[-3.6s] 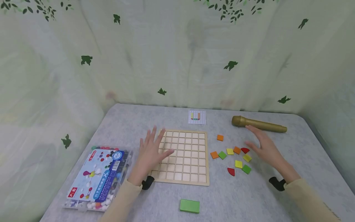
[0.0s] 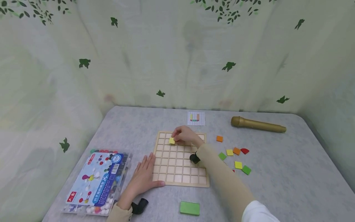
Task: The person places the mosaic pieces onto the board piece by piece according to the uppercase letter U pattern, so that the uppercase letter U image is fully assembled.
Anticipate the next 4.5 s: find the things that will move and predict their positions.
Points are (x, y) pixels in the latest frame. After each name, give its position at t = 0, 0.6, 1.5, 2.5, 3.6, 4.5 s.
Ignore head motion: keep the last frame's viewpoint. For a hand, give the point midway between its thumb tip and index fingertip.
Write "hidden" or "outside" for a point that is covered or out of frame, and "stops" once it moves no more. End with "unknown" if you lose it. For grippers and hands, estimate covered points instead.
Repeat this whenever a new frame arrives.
yellow square tile: (230, 152) (230, 152) (230, 152) (230, 152) (228, 153) (191, 145)
right hand: (168, 138) (164, 138) (185, 135) (225, 147) (222, 150) (186, 142)

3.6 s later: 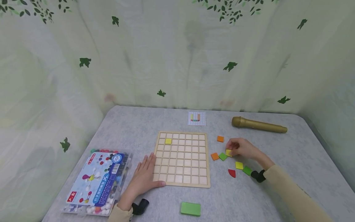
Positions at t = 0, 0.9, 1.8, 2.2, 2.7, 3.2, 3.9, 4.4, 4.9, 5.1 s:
yellow square tile: (229, 153) (192, 145) (168, 146) stops
right hand: (223, 151) (186, 142) (163, 144) (163, 145) (172, 139) (201, 137) (228, 151) (234, 158) (234, 163) (234, 164)

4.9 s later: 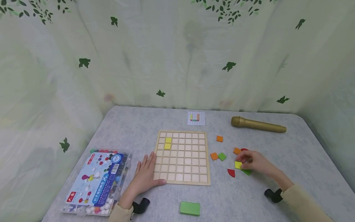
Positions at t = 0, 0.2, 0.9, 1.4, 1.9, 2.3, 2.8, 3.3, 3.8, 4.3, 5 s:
yellow square tile: (239, 165) (239, 165) (236, 164) (220, 158) (194, 152) (178, 150) (166, 152) stops
right hand: (233, 163) (233, 164) (230, 162) (213, 155) (189, 149) (174, 147) (162, 149) (163, 150) (174, 145) (202, 146) (223, 155)

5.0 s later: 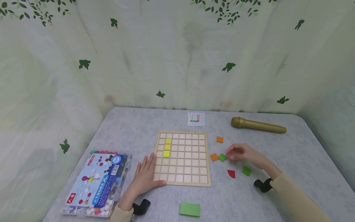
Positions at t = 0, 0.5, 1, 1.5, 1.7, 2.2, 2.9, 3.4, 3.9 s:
red quarter-circle tile: (232, 173) (232, 173) (231, 174) (229, 173) (225, 170) (207, 162) (180, 157) (168, 159) (165, 160)
right hand: (223, 156) (226, 167) (224, 173) (222, 172) (218, 168) (201, 160) (175, 155) (164, 156) (161, 158)

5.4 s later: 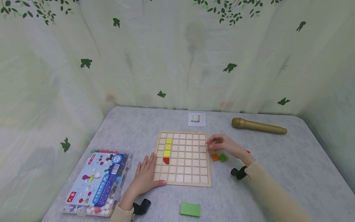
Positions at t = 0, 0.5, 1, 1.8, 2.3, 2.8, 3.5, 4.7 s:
green square tile: (223, 157) (223, 157) (222, 158) (223, 158) (213, 157) (191, 158) (174, 160) (173, 162)
right hand: (203, 145) (217, 151) (217, 156) (218, 156) (207, 154) (186, 155) (170, 158) (187, 152)

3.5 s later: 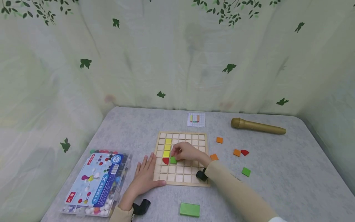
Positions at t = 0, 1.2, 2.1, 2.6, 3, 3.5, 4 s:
green square tile: (246, 171) (246, 171) (246, 171) (246, 171) (246, 172) (246, 171) (235, 165)
right hand: (169, 158) (187, 152) (234, 154) (239, 163) (239, 168) (238, 169) (229, 162)

